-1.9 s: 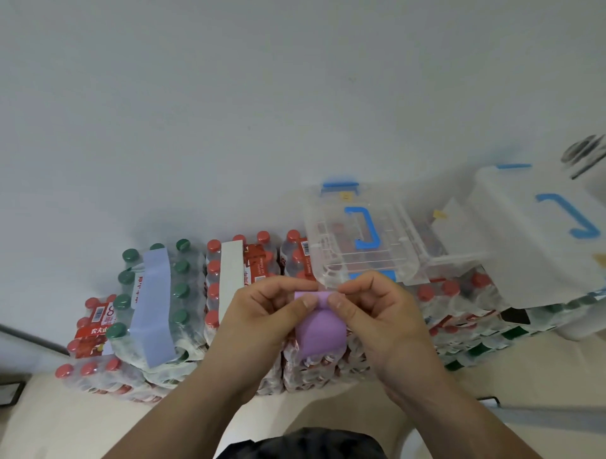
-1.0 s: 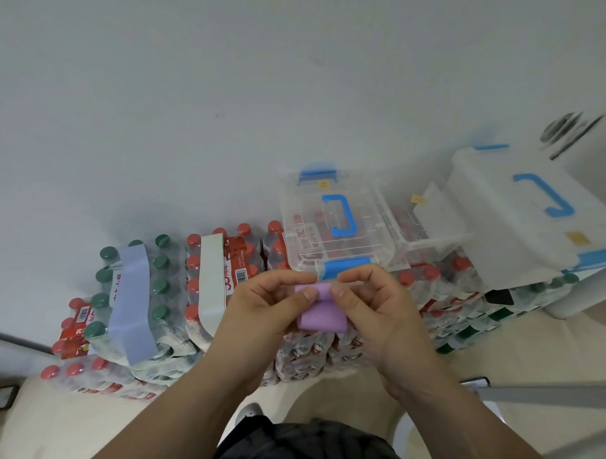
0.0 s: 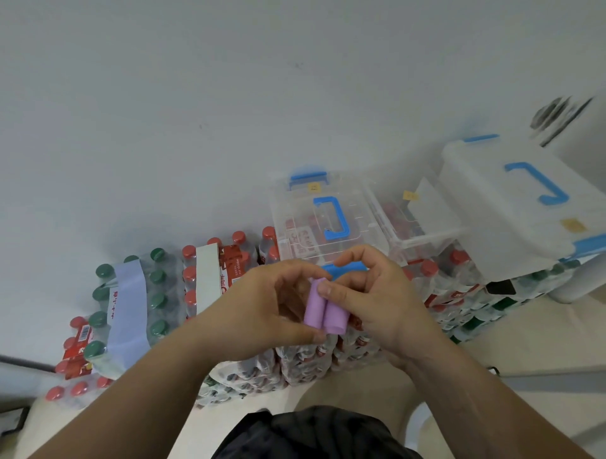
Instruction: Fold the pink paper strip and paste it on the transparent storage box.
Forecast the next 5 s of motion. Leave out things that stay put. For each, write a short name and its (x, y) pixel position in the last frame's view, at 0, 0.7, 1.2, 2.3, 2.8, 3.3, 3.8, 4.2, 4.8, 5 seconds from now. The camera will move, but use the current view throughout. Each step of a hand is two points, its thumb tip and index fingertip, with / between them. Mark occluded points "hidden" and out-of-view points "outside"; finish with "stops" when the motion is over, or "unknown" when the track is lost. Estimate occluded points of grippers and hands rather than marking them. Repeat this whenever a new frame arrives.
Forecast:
pink paper strip: (326, 308) (319, 308) (316, 313) (366, 285) (379, 269) (363, 262) (360, 259) (353, 247) (360, 246) (320, 224)
transparent lid with blue handle: (329, 220) (329, 220) (329, 220) (329, 220) (329, 221) (317, 223) (303, 243) stops
transparent storage box with blue latches: (329, 234) (329, 234) (329, 234) (329, 234) (328, 238) (315, 236) (302, 257) stops
left hand: (327, 337)/(334, 280) (314, 334)/(313, 282) (330, 323)/(343, 271) (377, 290)/(387, 263) (323, 250)/(327, 231) (318, 279)/(316, 264) (294, 265)/(308, 227) (301, 268)/(309, 223) (296, 264)/(306, 219) (276, 250)/(280, 214)
right hand: (317, 287)/(332, 268) (320, 304)/(325, 265) (314, 293)/(321, 268) (366, 279)/(371, 265) (384, 260)/(371, 278) (372, 254)/(366, 246) (359, 248)/(357, 259) (351, 249)/(355, 261) (352, 241)/(361, 255) (311, 224)/(316, 232)

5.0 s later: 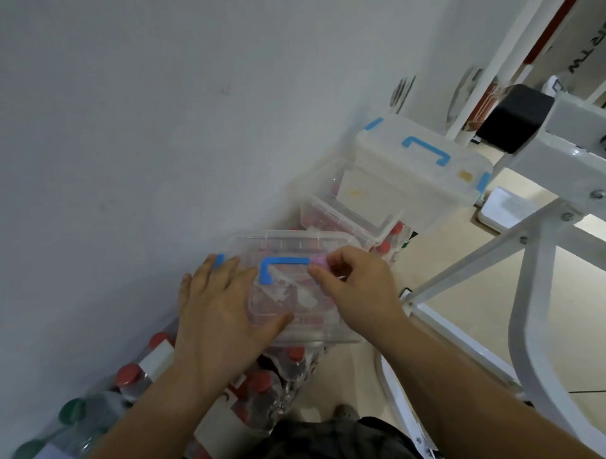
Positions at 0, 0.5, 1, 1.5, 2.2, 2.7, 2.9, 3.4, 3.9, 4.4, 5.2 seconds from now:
pink paper strip: (320, 261) (285, 275) (312, 262) (373, 296) (366, 295) (354, 269) (307, 284) outside outside outside (245, 286)
transparent lid with blue handle: (292, 282) (290, 288) (291, 284) (285, 280) (297, 280) (285, 199) (225, 245) outside outside outside outside
transparent storage box with blue latches: (292, 299) (296, 302) (295, 301) (279, 296) (284, 300) (284, 293) (293, 287) (293, 287) (293, 287) (293, 287) (287, 295)
left hand: (291, 314)/(254, 269) (250, 339)/(219, 283) (272, 331)/(250, 278) (353, 345)/(341, 317) (361, 312)/(344, 293) (324, 268)/(311, 240) (268, 288)/(248, 261) outside outside outside (237, 334)/(194, 316)
right hand: (310, 266)/(321, 271) (276, 277)/(290, 288) (305, 263)/(312, 272) (375, 283)/(375, 293) (370, 279)/(372, 294) (362, 260)/(360, 268) (312, 279)/(307, 283) outside outside outside (236, 292)/(247, 288)

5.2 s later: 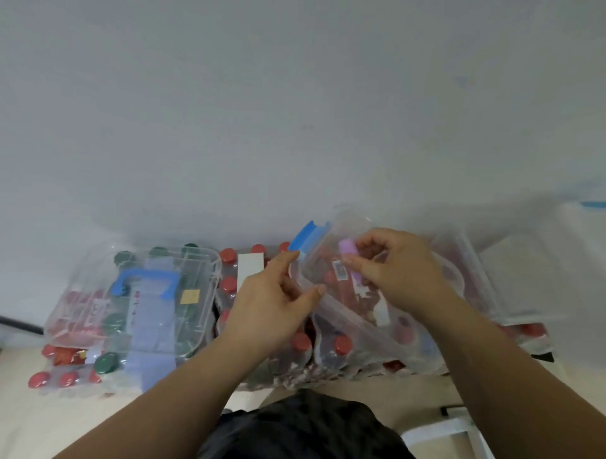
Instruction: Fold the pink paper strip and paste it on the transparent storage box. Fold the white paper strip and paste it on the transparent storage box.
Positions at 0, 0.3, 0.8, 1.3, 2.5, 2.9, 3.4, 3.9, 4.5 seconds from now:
pink paper strip: (349, 256) (334, 270) (316, 275) hidden (335, 267) stops
transparent lid with blue handle: (137, 298) (137, 298) (137, 298) (137, 298) (152, 263) (217, 213) (394, 258) (387, 271) (380, 276)
transparent storage box with blue latches: (374, 293) (386, 287) (391, 284) (393, 293) (393, 293) (393, 293) (393, 293) (393, 293) (376, 292)
left hand: (320, 285)/(300, 247) (320, 266)/(309, 239) (320, 262)/(307, 233) (305, 253)/(294, 230) (90, 258)/(65, 232) (103, 203)/(107, 167) (272, 192)/(297, 218) (323, 235)/(316, 211) (329, 236)/(330, 216)
right hand: (342, 254)/(352, 258) (328, 263)/(344, 279) (314, 271)/(325, 283) (353, 231)/(352, 244) (181, 241)/(238, 214) (320, 176)/(344, 150) (555, 270)/(519, 276) (426, 331)/(424, 308) (428, 317)/(450, 297)

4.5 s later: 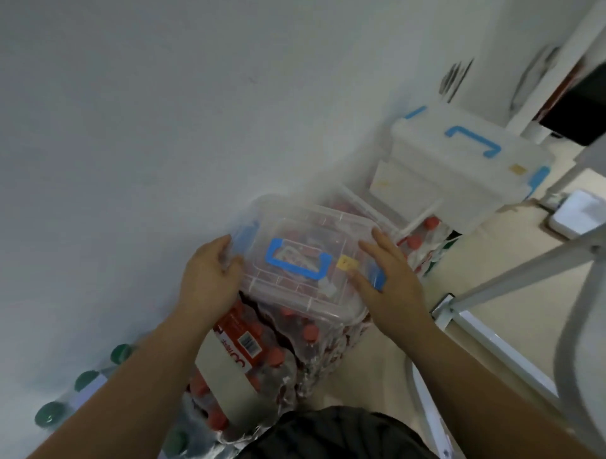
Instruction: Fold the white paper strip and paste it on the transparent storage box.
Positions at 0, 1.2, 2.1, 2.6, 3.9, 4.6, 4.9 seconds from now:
white paper strip: (227, 380) (227, 380) (227, 380) (227, 380) (211, 391) (364, 455) outside
transparent lid with blue handle: (303, 259) (308, 261) (321, 245) stops
transparent storage box with blue latches: (305, 275) (308, 276) (327, 257) stops
left hand: (238, 256)/(231, 237) (250, 247)/(239, 227) (197, 302)/(186, 283) (185, 367)/(162, 346) (184, 349)/(194, 347) (333, 430)/(332, 421) (365, 444)/(377, 447)
right hand: (347, 271)/(357, 243) (360, 271)/(381, 262) (271, 294)/(273, 267) (203, 354)/(198, 321) (201, 343)/(203, 342) (331, 414)/(339, 420) (379, 439)/(388, 446)

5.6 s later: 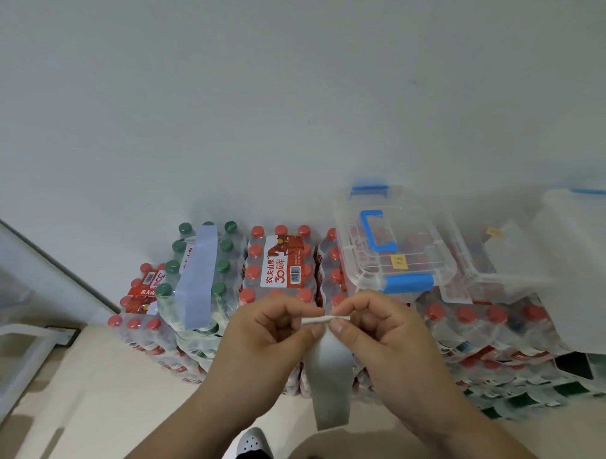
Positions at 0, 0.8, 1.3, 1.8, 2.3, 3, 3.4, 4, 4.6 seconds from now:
white paper strip: (329, 369) (320, 370) (326, 371) (326, 365) (330, 358) (331, 351) (323, 348) (327, 351) (335, 338)
left hand: (319, 324)/(326, 314) (315, 328)/(317, 324) (321, 333)/(320, 332) (330, 334)/(330, 325) (331, 321)/(333, 314) (328, 314)/(327, 309) (321, 313)/(326, 287) (333, 307)/(335, 296) (329, 305)/(336, 290)
right hand: (332, 319)/(331, 320) (324, 328)/(321, 325) (329, 330)/(329, 335) (334, 333)/(334, 332) (336, 321)/(332, 317) (331, 315)/(327, 312) (331, 312)/(327, 296) (336, 313)/(332, 303) (338, 306)/(338, 291)

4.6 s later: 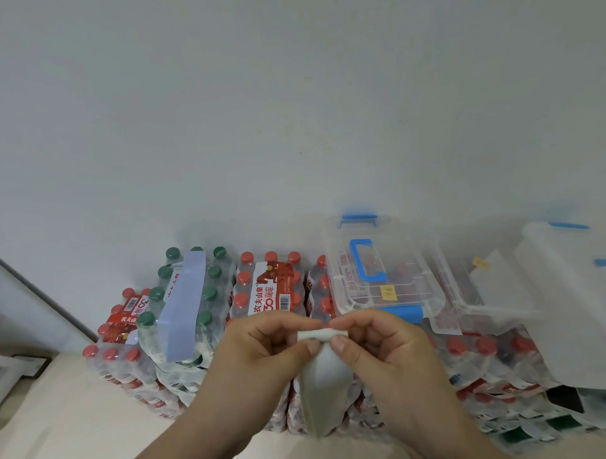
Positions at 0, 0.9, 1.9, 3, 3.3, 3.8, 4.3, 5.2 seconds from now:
white paper strip: (324, 379) (348, 376) (327, 374) (341, 391) (336, 385) (342, 401) (334, 390) (332, 374)
left hand: (318, 342)/(325, 326) (340, 338)/(340, 322) (316, 326)/(323, 314) (334, 357)/(335, 344) (332, 352)/(332, 323) (334, 355)/(338, 337) (328, 354)/(331, 328) (313, 327)/(314, 314)
right hand: (327, 343)/(328, 328) (347, 328)/(345, 311) (330, 349)/(342, 311) (352, 346)/(349, 334) (350, 345)/(353, 347) (349, 348)/(353, 347) (342, 355)/(354, 356) (348, 344)/(350, 343)

